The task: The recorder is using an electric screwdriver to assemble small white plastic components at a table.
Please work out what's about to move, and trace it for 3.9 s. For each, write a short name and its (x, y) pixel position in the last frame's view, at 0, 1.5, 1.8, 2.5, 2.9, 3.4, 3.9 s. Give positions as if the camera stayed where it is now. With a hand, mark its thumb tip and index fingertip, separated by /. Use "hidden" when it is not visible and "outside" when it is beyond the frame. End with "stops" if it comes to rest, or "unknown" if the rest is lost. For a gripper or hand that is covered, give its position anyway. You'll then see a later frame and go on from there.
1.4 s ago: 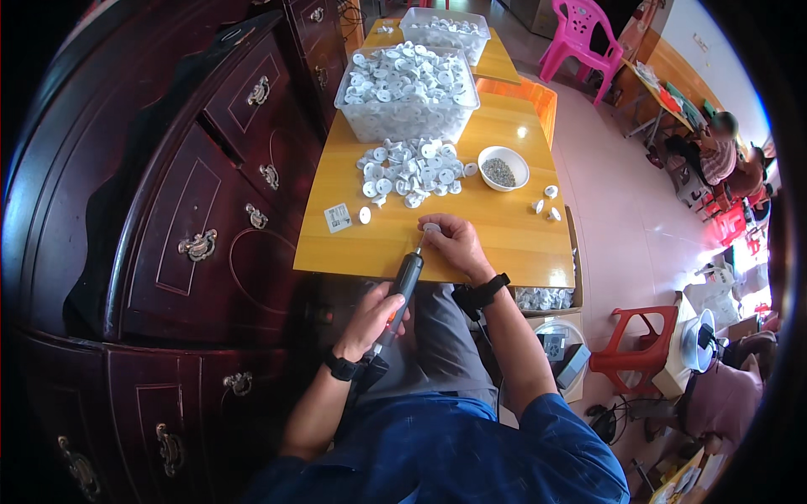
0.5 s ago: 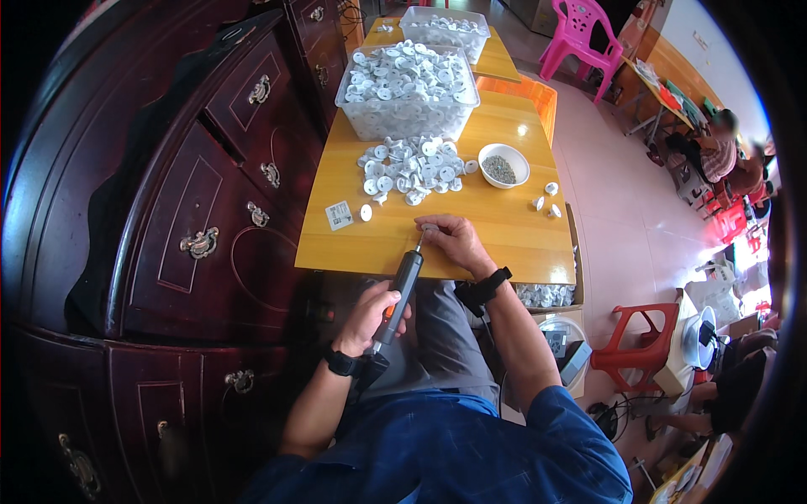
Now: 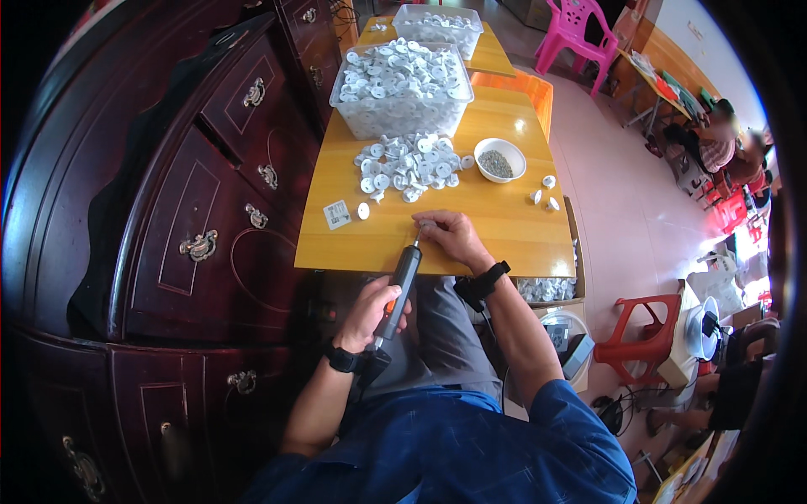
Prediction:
dark electric screwdriver: (398, 289) hidden (401, 283) (396, 299) (392, 300) stops
small white plastic component: (426, 224) (427, 223) (428, 222) (512, 210) hidden hidden hidden
right hand: (424, 227)/(416, 218) (423, 226)/(416, 217) (423, 224)/(417, 215) (511, 211)/(505, 210) (509, 172)/(507, 169) (493, 169)/(495, 166) (494, 161)/(500, 159)

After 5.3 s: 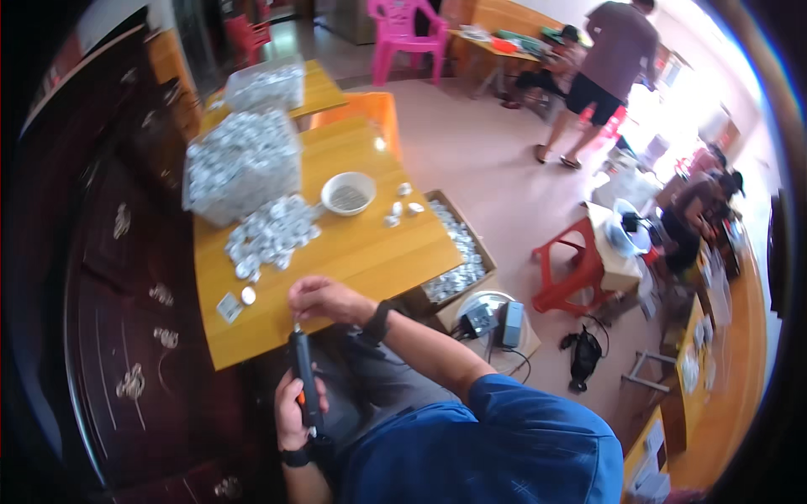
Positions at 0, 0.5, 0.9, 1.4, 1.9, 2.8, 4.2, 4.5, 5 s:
dark electric screwdriver: (304, 377) (297, 367) (296, 366) (301, 368) (311, 364) hidden (328, 340) stops
small white plastic component: hidden hidden hidden (306, 244) (316, 251) (333, 255) (334, 266) stops
right hand: (300, 296)/(298, 294) (298, 261)/(302, 248) (303, 247)/(300, 238) (305, 248)/(305, 240) (314, 257)/(320, 251) (320, 264)/(322, 254) (332, 273)/(323, 264) stops

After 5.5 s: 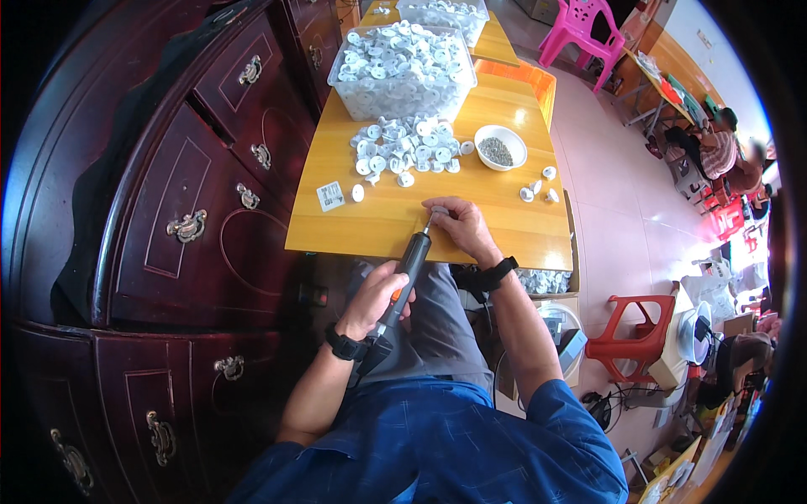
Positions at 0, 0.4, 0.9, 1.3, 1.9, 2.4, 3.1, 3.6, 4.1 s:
dark electric screwdriver: (406, 275) (406, 274) (406, 273) (405, 274) (405, 271) (407, 274) (378, 286) (376, 296) (369, 299)
small white plastic component: (439, 210) (437, 211) (440, 210) (438, 212) (439, 210) (440, 212) (523, 211) hidden hidden
left hand: (405, 273)/(412, 277) (405, 274)/(412, 280) (407, 271)/(413, 276) (406, 272)/(412, 276) (408, 268)/(412, 272) (401, 265)/(419, 273) (370, 277)/(390, 280) (371, 290)/(389, 291) (364, 296)/(379, 295)
right hand: (434, 217)/(427, 205) (434, 217)/(426, 204) (434, 217)/(427, 204) (433, 217)/(427, 205) (433, 215)/(426, 204) (434, 214)/(428, 202) (519, 207)/(513, 203) (503, 164)/(502, 159) (489, 146)/(489, 145)

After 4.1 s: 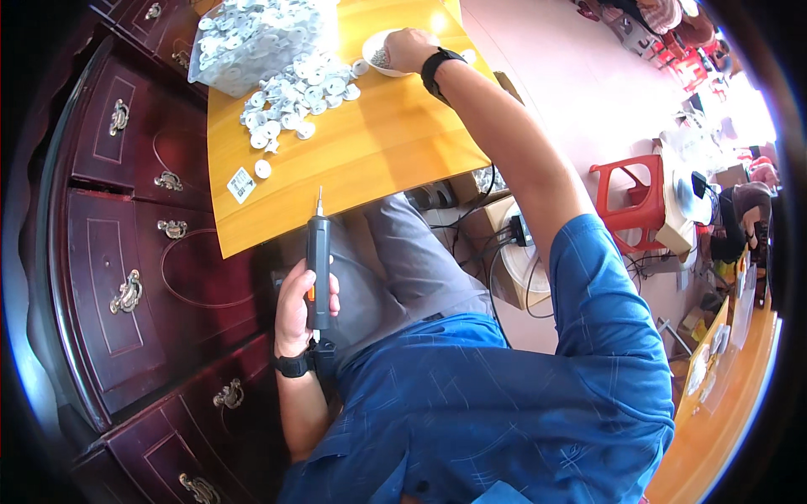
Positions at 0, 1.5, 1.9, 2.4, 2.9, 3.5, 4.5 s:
dark electric screwdriver: (318, 271) (319, 293) (303, 303) (318, 295) (342, 278) (352, 262) (341, 264)
left hand: (310, 271)/(328, 261) (306, 293)/(327, 278) (290, 304)/(312, 285) (307, 295)/(328, 282) (336, 281)/(350, 275) (347, 264)/(361, 255) (339, 270)/(350, 265)
right hand: (392, 56)/(392, 54) (413, 60)/(412, 71) (410, 80)/(410, 88) (411, 100)/(411, 107) (392, 119)/(393, 122) (377, 139)/(376, 137) (349, 174)/(346, 170)

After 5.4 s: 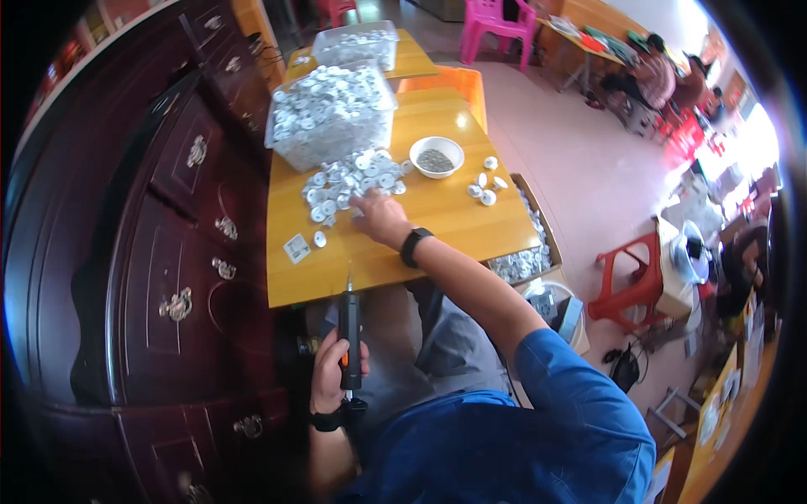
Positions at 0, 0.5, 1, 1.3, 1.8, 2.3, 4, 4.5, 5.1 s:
dark electric screwdriver: (349, 338) (351, 337) (373, 326) (373, 323) (379, 316) hidden (368, 314) (373, 311) (375, 307)
small white plastic component: (357, 212) (371, 207) (396, 234) (393, 238) (394, 240) (393, 240) (394, 238) (394, 238) (400, 235)
left hand: (344, 342)/(360, 330) (345, 339)/(360, 328) (367, 326)/(377, 321) (372, 321)/(381, 320) (377, 313)/(384, 316) unknown
right hand: (357, 219)/(353, 205) (371, 218)/(366, 213) (390, 238)/(386, 233) (389, 243)/(386, 236) (391, 246)/(387, 237) (391, 247)/(387, 239) (383, 248)/(377, 236) (386, 246)/(382, 238) (390, 243)/(388, 234)

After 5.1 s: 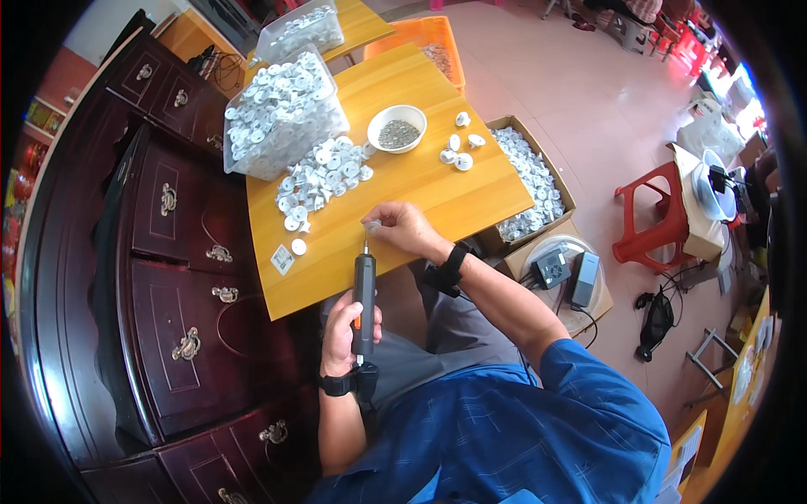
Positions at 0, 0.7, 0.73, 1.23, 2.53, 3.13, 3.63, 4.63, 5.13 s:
dark electric screwdriver: (363, 304) (381, 290) (380, 292) (365, 312) (389, 347) hidden hidden hidden (386, 359)
small white plastic component: (372, 226) (417, 177) (427, 173) hidden hidden hidden hidden hidden hidden
handful of white plastic components: (464, 135) (464, 135) (464, 135) (450, 126) hidden hidden hidden hidden hidden
left hand: (359, 304)/(374, 293) (373, 292)/(390, 281) (373, 294)/(390, 283) (359, 311)/(374, 300) (388, 361)/(392, 357) (389, 365)/(395, 362) (383, 362)/(392, 364) (406, 354)/(417, 356) (388, 360)/(396, 360)
right hand: (371, 232)/(367, 223) (415, 183)/(410, 178) (425, 173)/(419, 168) (424, 137)/(429, 124) (508, 182)/(525, 174) (481, 168)/(500, 157) (485, 168)/(490, 164) (513, 151)/(512, 151) (526, 192)/(518, 179)

